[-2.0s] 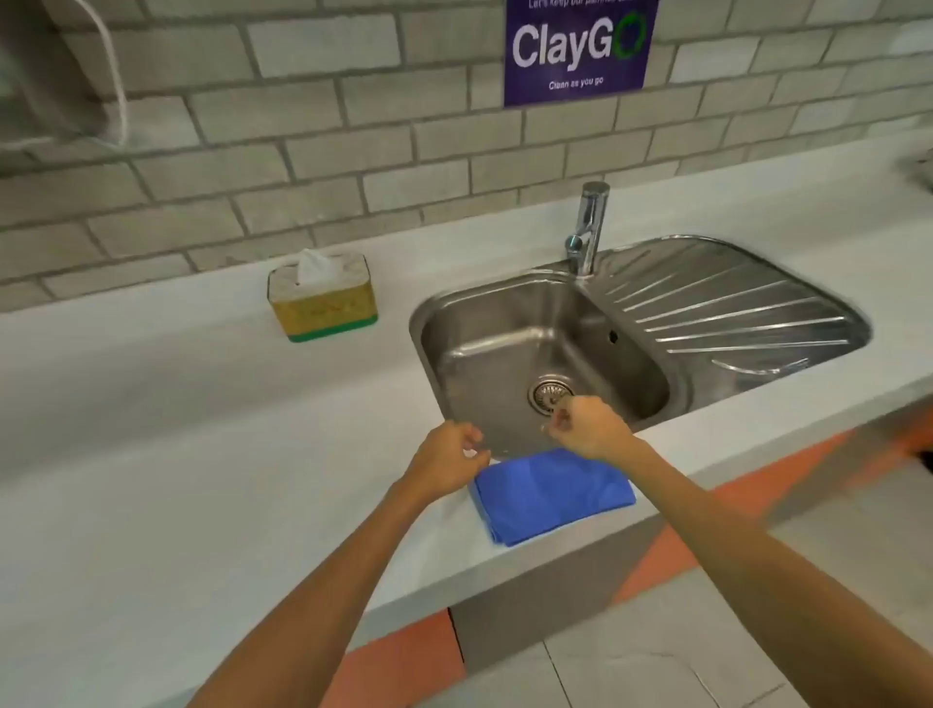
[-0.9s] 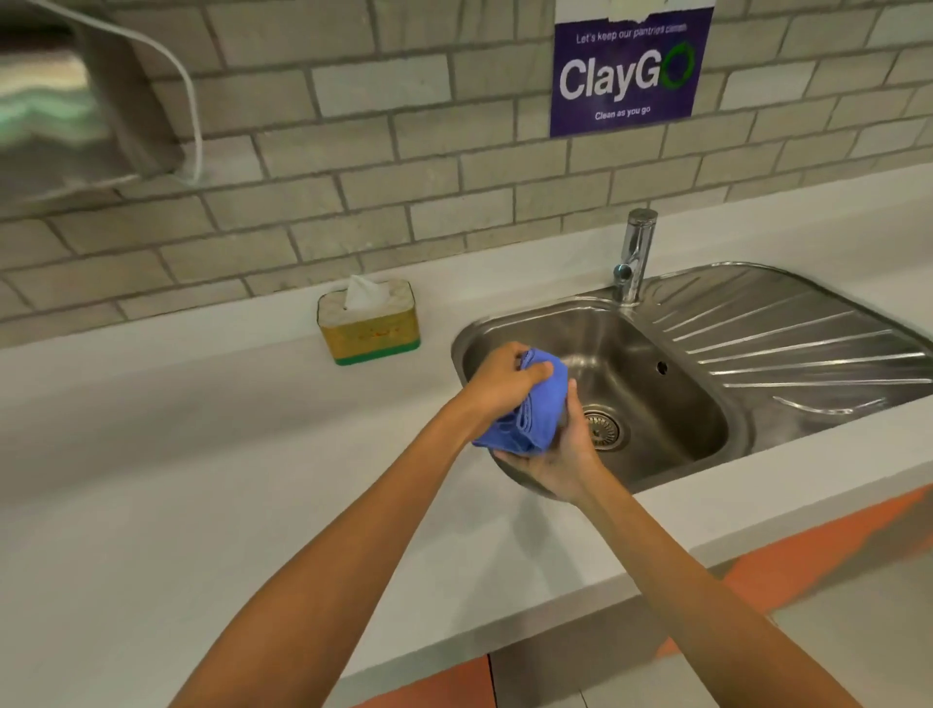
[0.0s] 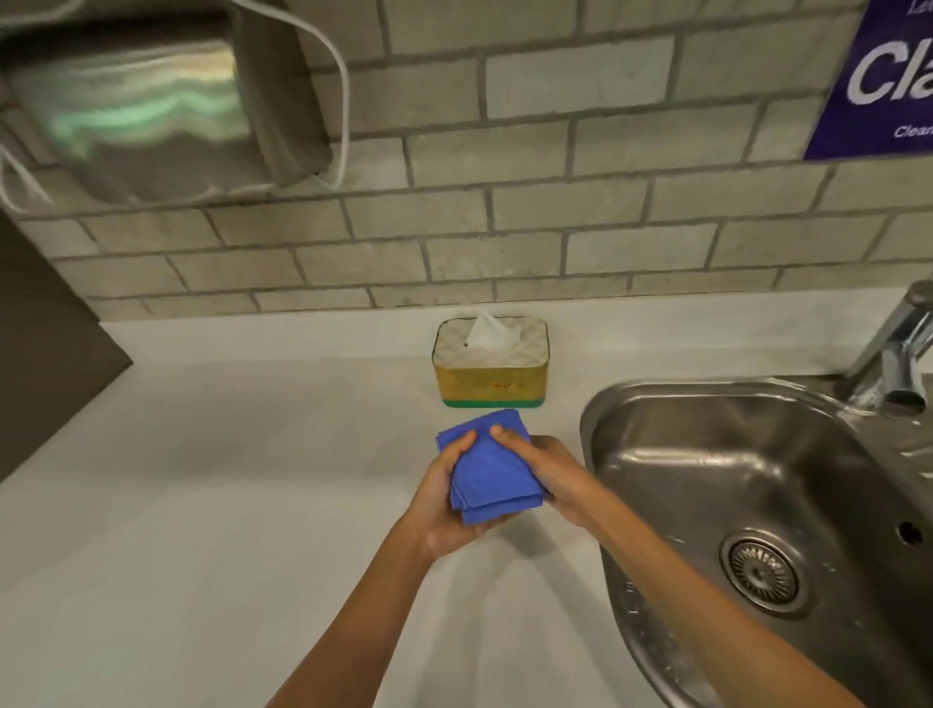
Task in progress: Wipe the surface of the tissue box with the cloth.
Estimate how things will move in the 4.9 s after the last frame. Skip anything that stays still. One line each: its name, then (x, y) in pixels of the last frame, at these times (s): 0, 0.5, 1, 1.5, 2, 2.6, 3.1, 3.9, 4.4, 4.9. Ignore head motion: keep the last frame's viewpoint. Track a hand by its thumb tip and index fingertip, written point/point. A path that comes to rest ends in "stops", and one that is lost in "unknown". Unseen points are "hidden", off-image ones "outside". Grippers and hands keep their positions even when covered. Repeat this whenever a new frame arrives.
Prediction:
blue cloth: (490, 467) (406, 407) (425, 362) (399, 416) (388, 446) (397, 430) (418, 421) (422, 425) (438, 437) (457, 449)
yellow and green tissue box: (491, 362) (491, 362) (494, 360) (482, 419) (475, 476) (485, 457) (488, 458) (489, 452) (494, 446) (492, 445)
left hand: (488, 435)/(522, 448) (399, 383)/(416, 396) (435, 355)/(434, 361) (413, 406)/(422, 423) (404, 420)/(403, 446) (409, 402)/(413, 431) (406, 409)/(392, 386) (450, 419)/(404, 392) (463, 444)/(460, 414) (488, 461)/(474, 423)
right hand: (489, 425)/(485, 450) (547, 375)/(560, 366) (534, 373)/(545, 357) (529, 434)/(544, 415) (528, 466)/(549, 441) (539, 430)/(548, 427) (532, 415)/(524, 419) (524, 412)/(524, 421) stops

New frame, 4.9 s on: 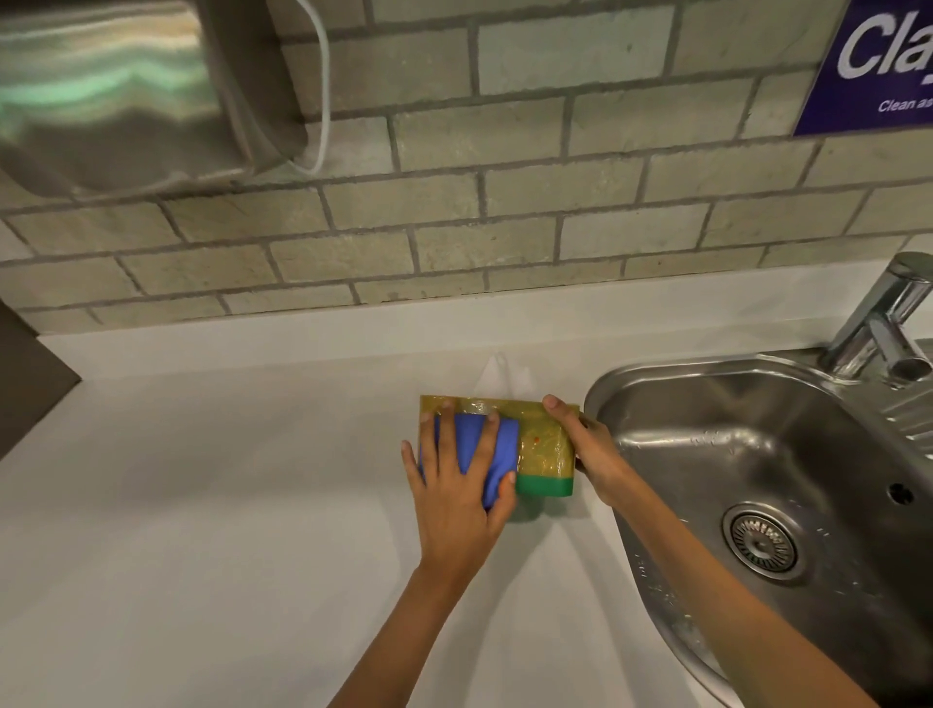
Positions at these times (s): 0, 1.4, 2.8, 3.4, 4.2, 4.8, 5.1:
blue cloth: (474, 450) (502, 426) (495, 441) (458, 440) (416, 479) (416, 441) (416, 435)
yellow and green tissue box: (504, 442) (497, 432) (492, 426) (494, 417) (470, 438) (498, 432) (503, 430)
left hand: (508, 460)/(486, 421) (539, 434)/(513, 399) (524, 443)/(498, 409) (467, 420)/(446, 403) (433, 460)/(404, 462) (444, 438)/(423, 423) (439, 423)/(427, 416)
right hand: (538, 399)/(536, 412) (551, 398)/(536, 418) (546, 398)/(536, 409) (532, 412)/(544, 391) (459, 545)/(515, 467) (576, 456)/(581, 432) (577, 426)/(593, 397)

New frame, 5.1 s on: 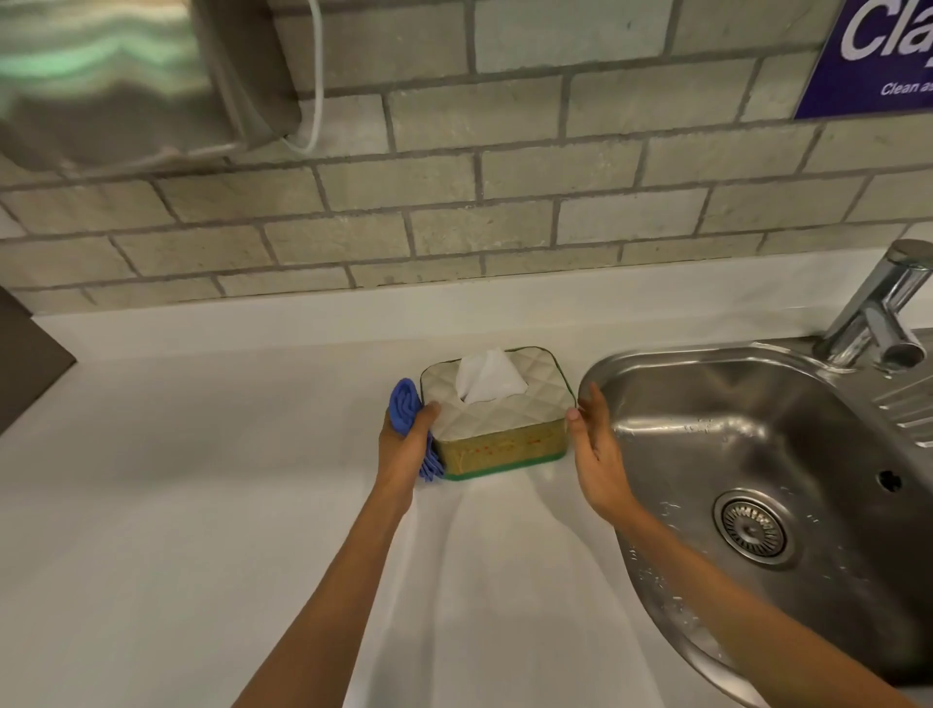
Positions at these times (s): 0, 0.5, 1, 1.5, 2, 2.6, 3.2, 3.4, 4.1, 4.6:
blue cloth: (410, 418) (429, 449) (417, 463) (423, 441) (439, 410) (450, 412) (469, 434) (470, 442) stops
yellow and green tissue box: (497, 413) (500, 418) (503, 452) (502, 440) (504, 436) (501, 435) (498, 429) stops
left hand: (433, 405)/(422, 399) (426, 415)/(425, 417) (420, 397)/(425, 428) (420, 389)/(424, 409) (457, 406)/(442, 369) (487, 415)/(465, 381) (504, 442)/(494, 408) (500, 452)/(489, 415) (495, 444)/(478, 414) (500, 441)/(481, 412)
right hand: (570, 409)/(587, 381) (557, 415)/(556, 396) (564, 407)/(571, 417) (556, 396)/(531, 408) (544, 392)/(528, 404) (550, 395)/(527, 403) (556, 390)/(527, 402) (555, 389)/(526, 402) (553, 396)/(532, 410) (553, 395)/(534, 409)

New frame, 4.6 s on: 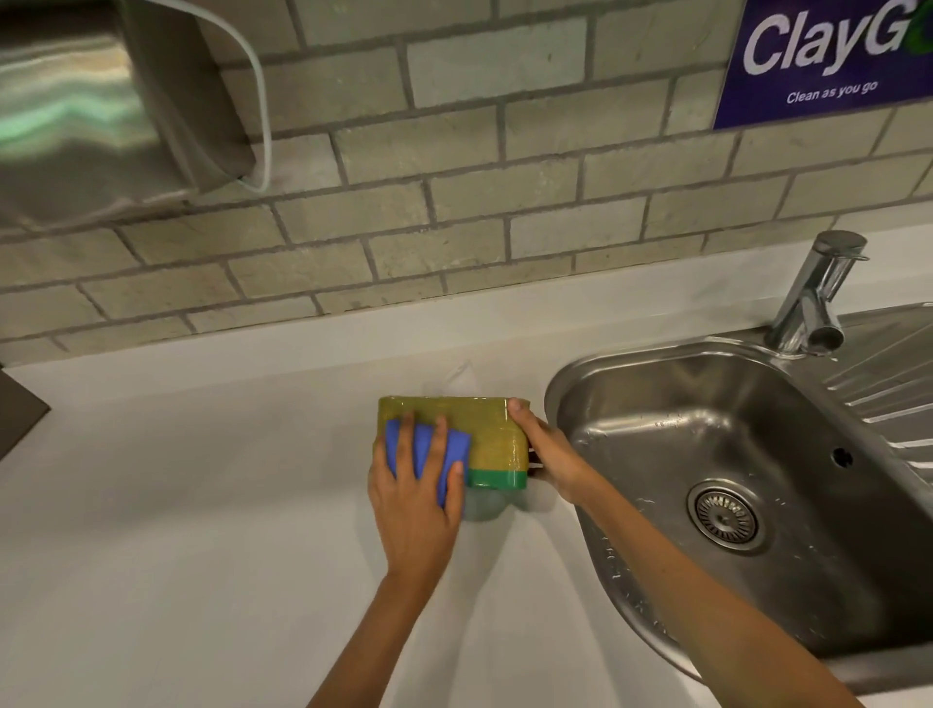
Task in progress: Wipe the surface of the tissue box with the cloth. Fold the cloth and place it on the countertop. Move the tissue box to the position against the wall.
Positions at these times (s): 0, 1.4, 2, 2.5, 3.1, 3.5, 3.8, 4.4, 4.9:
blue cloth: (427, 454) (400, 446) (422, 506) (479, 547) (616, 560) (720, 666) (716, 674) (742, 702) (742, 702)
yellow and green tissue box: (456, 439) (444, 412) (440, 419) stops
left hand: (457, 450)/(442, 424) (414, 421)/(386, 428) (387, 465)/(416, 469) (459, 515)/(499, 534) (581, 591)/(574, 572) (702, 703)/(683, 700) outside/(636, 673) (564, 572)/(538, 559) (420, 478)/(416, 481)
right hand: (506, 401)/(497, 417) (457, 452)/(492, 418) (457, 487)/(483, 437) (449, 578)/(461, 568) (724, 565)/(712, 555) outside/(862, 662) outside/(865, 655) (725, 542)/(720, 524) (538, 421)/(538, 423)

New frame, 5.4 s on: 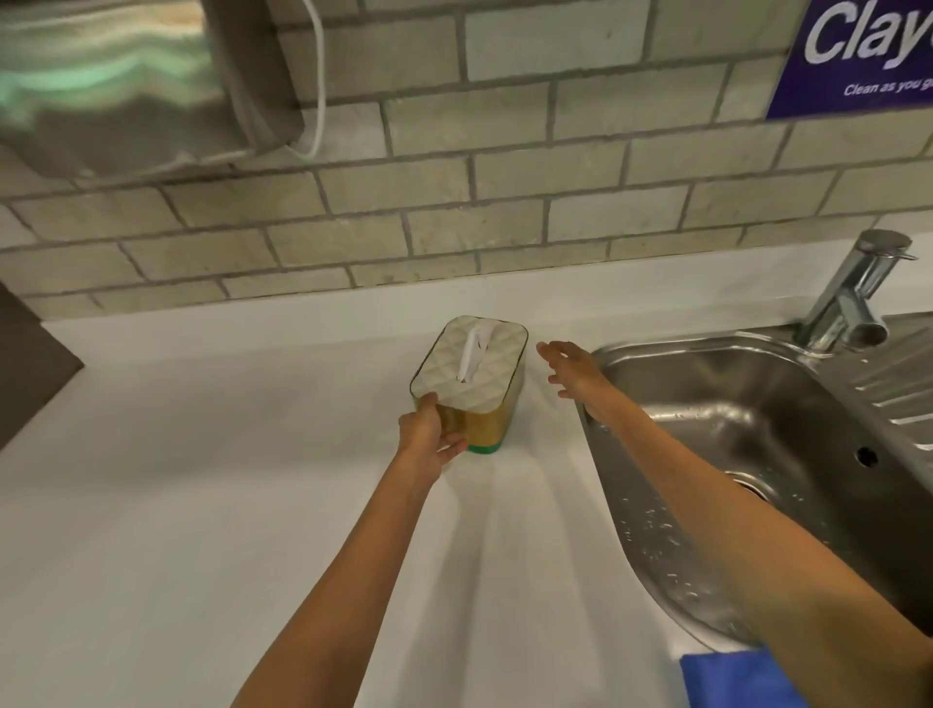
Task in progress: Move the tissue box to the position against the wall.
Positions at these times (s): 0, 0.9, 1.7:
yellow and green tissue box: (471, 382) (481, 332) (483, 326)
left hand: (438, 395)/(446, 406) (427, 307)/(424, 319) (425, 298)/(428, 309)
right hand: (537, 341)/(546, 344) (511, 333)/(537, 320) (515, 324)/(538, 317)

